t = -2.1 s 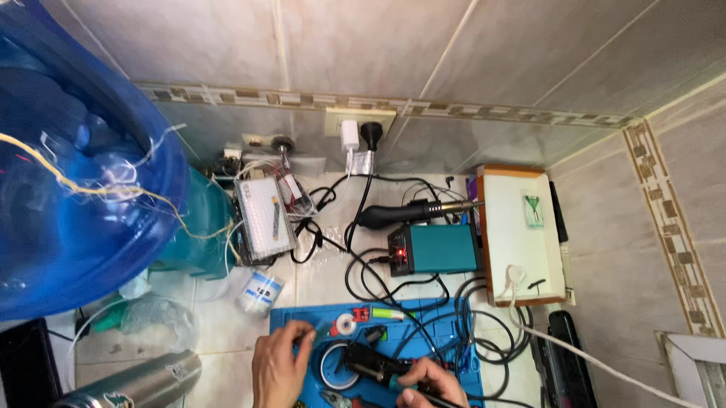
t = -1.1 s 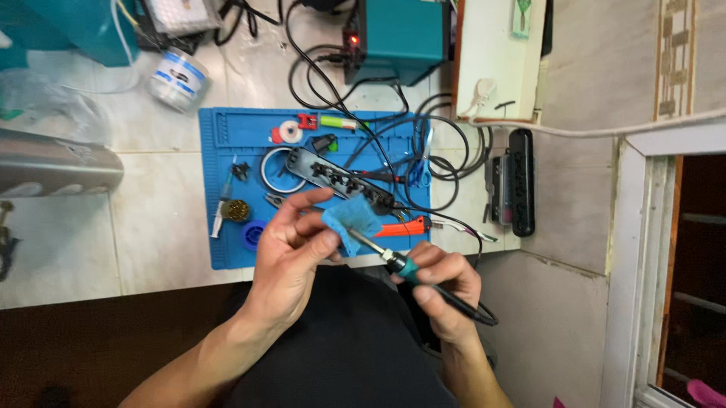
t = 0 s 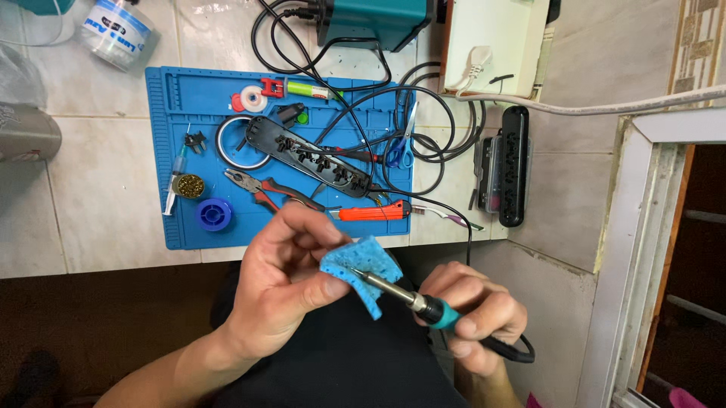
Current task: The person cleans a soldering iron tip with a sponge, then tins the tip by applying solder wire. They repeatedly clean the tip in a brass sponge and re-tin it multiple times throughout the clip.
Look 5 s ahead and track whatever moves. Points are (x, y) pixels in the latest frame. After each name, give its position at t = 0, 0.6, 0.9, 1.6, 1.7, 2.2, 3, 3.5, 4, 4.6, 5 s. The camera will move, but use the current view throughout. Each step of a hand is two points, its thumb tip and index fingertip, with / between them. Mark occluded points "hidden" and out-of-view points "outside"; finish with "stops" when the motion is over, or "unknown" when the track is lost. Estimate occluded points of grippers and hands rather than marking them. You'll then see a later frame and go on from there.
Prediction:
soldering iron with teal grip: (445, 316) (446, 318) (468, 320) (475, 320) (471, 319) (442, 293) (385, 243) (343, 242) (283, 227) (252, 266) (290, 259)
blue sponge: (363, 270) (320, 217) (350, 250) (372, 295) (374, 293) (304, 206) (260, 223) (245, 225) (245, 225) (245, 225) hidden
brass wool tip cleaner in round tin: (188, 186) (188, 186) (188, 186) (188, 186) (188, 186) (188, 186) (188, 186) (188, 186) (190, 187) (151, 244) (191, 241)
left hand: (344, 285)/(332, 242) (304, 215)/(289, 180) (328, 257)/(320, 229) (350, 302)/(329, 272) (353, 303)/(332, 273) (297, 218)/(270, 180) (251, 239)/(244, 231) (190, 219)/(189, 209) (187, 201)/(174, 174) (100, 258)/(182, 221) (169, 253)/(213, 218)
right hand: (456, 342)/(460, 331) (430, 334)/(440, 358) (478, 350)/(488, 344) (508, 335)/(498, 324) (500, 342)/(495, 326) (439, 317)/(440, 320) (378, 260)/(387, 249) (333, 255)/(344, 245) (271, 238)/(278, 224) (247, 282)/(251, 258) (268, 270)/(281, 242)

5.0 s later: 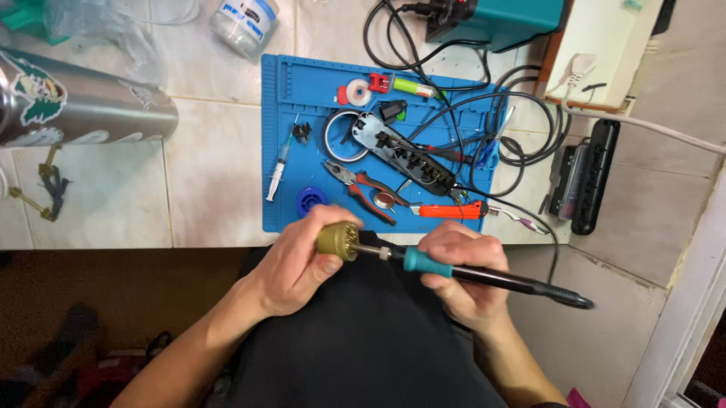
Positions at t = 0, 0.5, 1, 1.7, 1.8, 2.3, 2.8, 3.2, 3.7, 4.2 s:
soldering iron with teal grip: (448, 270) (476, 271) (453, 286) (469, 265) (455, 268) (470, 260) (473, 277) (476, 281) stops
brass wool tip cleaner in round tin: (338, 240) (349, 242) (345, 227) (362, 222) (360, 210) (366, 218) (360, 219) (362, 226) (367, 222) (366, 218)
left hand: (337, 255)/(356, 220) (364, 262)/(364, 213) (334, 241)/(372, 214) (362, 245)/(378, 200) (352, 215)/(373, 210) (362, 227)/(386, 200) (347, 210)/(379, 210) (348, 216)/(379, 226) (355, 207)/(387, 227) (351, 201)/(383, 224)
right hand: (427, 277)/(435, 252) (464, 284)/(474, 258) (426, 290)/(434, 270) (443, 267)/(456, 250) (429, 267)/(443, 249) (443, 259)/(455, 241) (448, 276)/(457, 258) (449, 279)/(456, 261) (450, 283)/(460, 267) (450, 276)/(459, 260)

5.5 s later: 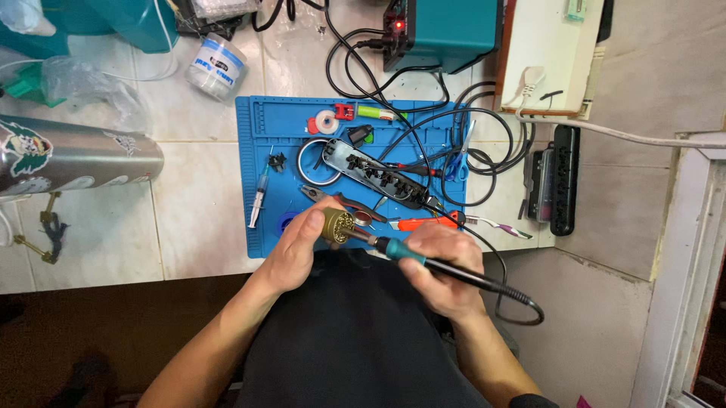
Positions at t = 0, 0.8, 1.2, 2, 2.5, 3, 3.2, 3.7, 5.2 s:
soldering iron with teal grip: (424, 260) (434, 259) (470, 268) (455, 296) (443, 284) (447, 286) (444, 285) (457, 271) (428, 277)
brass wool tip cleaner in round tin: (335, 224) (326, 213) (332, 236) (342, 247) (347, 239) (348, 249) (345, 246) (346, 233) (349, 221)
left hand: (320, 208)/(353, 228) (297, 200)/(343, 219) (294, 217)/(352, 241) (321, 247)/(352, 249) (334, 246)/(362, 224) (336, 246)/(362, 240) (335, 213)/(366, 247) (336, 200)/(353, 248) (336, 204)/(366, 222)
right hand: (398, 259)/(410, 249) (418, 265)/(426, 253) (492, 282)/(488, 261) (439, 300)/(452, 282) (419, 284)/(434, 268) (421, 288)/(433, 273) (413, 286)/(427, 271) (439, 274)/(449, 260) (397, 269)/(406, 257)

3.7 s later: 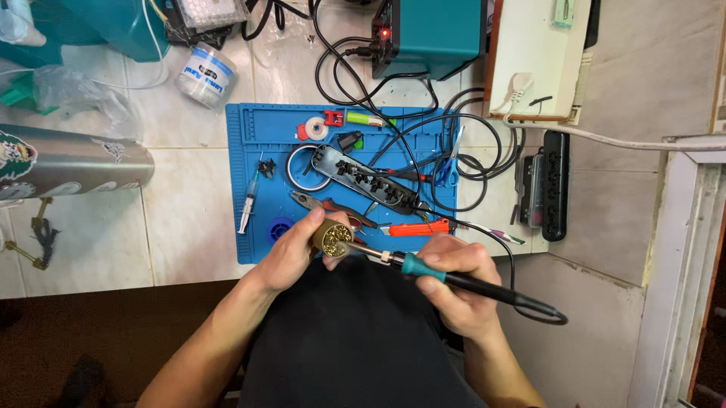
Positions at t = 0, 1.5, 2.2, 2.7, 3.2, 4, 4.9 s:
soldering iron with teal grip: (440, 275) (412, 282) (442, 255) (467, 265) (482, 273) (459, 269) (447, 289)
brass wool tip cleaner in round tin: (332, 238) (336, 226) (353, 225) (333, 229) (348, 254) (360, 231) (350, 242)
left hand: (322, 205)/(340, 253) (322, 210)/(353, 227) (349, 237)/(352, 205) (309, 207)/(351, 224) (323, 229)/(371, 248) (368, 252)/(361, 218) (344, 246)/(364, 219)
right hand: (423, 279)/(433, 265) (380, 273)/(390, 261) (417, 254)/(428, 242) (462, 277)/(467, 256) (501, 285)/(497, 261) (432, 268)/(447, 252) (413, 285)/(421, 270)

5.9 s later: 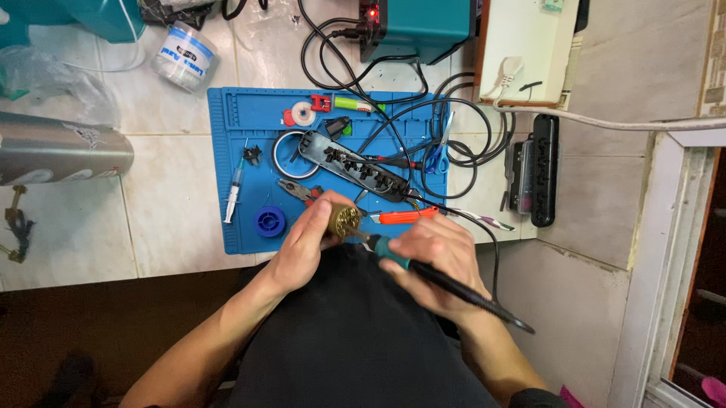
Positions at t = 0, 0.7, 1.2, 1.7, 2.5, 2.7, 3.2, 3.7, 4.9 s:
soldering iron with teal grip: (420, 269) (443, 233) (469, 249) (477, 253) (450, 253) (449, 243) (439, 270) (460, 257) (444, 261)
brass wool tip cleaner in round tin: (343, 220) (348, 215) (332, 233) (343, 249) (350, 224) (356, 212) (350, 223) (354, 222) (333, 225)
left hand: (329, 202)/(360, 213) (355, 233)/(349, 209) (315, 201)/(358, 233) (319, 215)/(369, 244) (344, 231)/(355, 202) (360, 230)/(357, 195) (335, 205)/(366, 218) (347, 230)/(357, 202) (330, 192)/(351, 230)
right hand: (382, 264)/(389, 246) (425, 237)/(427, 224) (467, 257)/(467, 238) (497, 259)/(488, 239) (420, 256)/(433, 240) (423, 242)/(431, 225) (408, 267)/(417, 250) (438, 260)/(447, 242) (418, 266)/(420, 251)

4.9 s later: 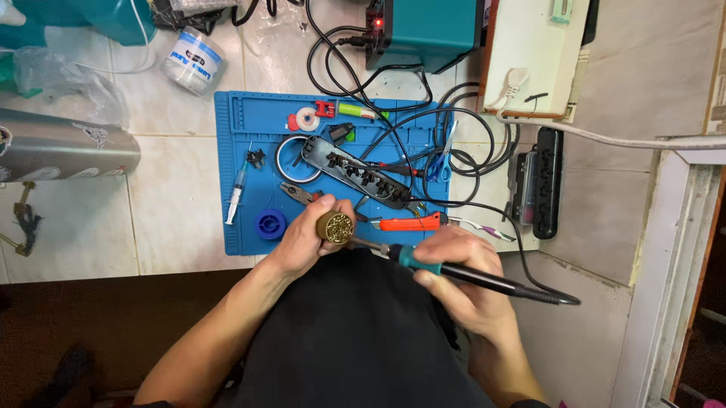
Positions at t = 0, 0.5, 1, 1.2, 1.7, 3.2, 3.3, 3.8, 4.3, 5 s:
soldering iron with teal grip: (442, 269) (419, 269) (459, 253) (468, 253) (490, 263) (497, 284) (485, 285) (502, 293) (488, 277) (415, 257)
brass wool tip cleaner in round tin: (335, 228) (347, 231) (366, 221) (359, 220) (354, 248) (358, 257) (363, 259) (337, 238) (339, 231) (248, 194)
left hand: (333, 195)/(352, 234) (342, 199)/(362, 231) (353, 230)/(363, 205) (343, 227)/(355, 203) (320, 242)/(356, 220) (330, 238)/(373, 241) (336, 241)/(380, 245) (308, 222)/(351, 226) (331, 241)/(334, 221) (252, 205)/(245, 190)
right hand: (416, 273)/(419, 257) (386, 267)/(391, 250) (435, 250)/(446, 237) (451, 253)/(458, 238) (509, 271)/(499, 250) (490, 290)/(501, 280) (474, 288)/(482, 279) (516, 312)/(520, 293) (523, 294)/(501, 279) (440, 252)/(419, 254)

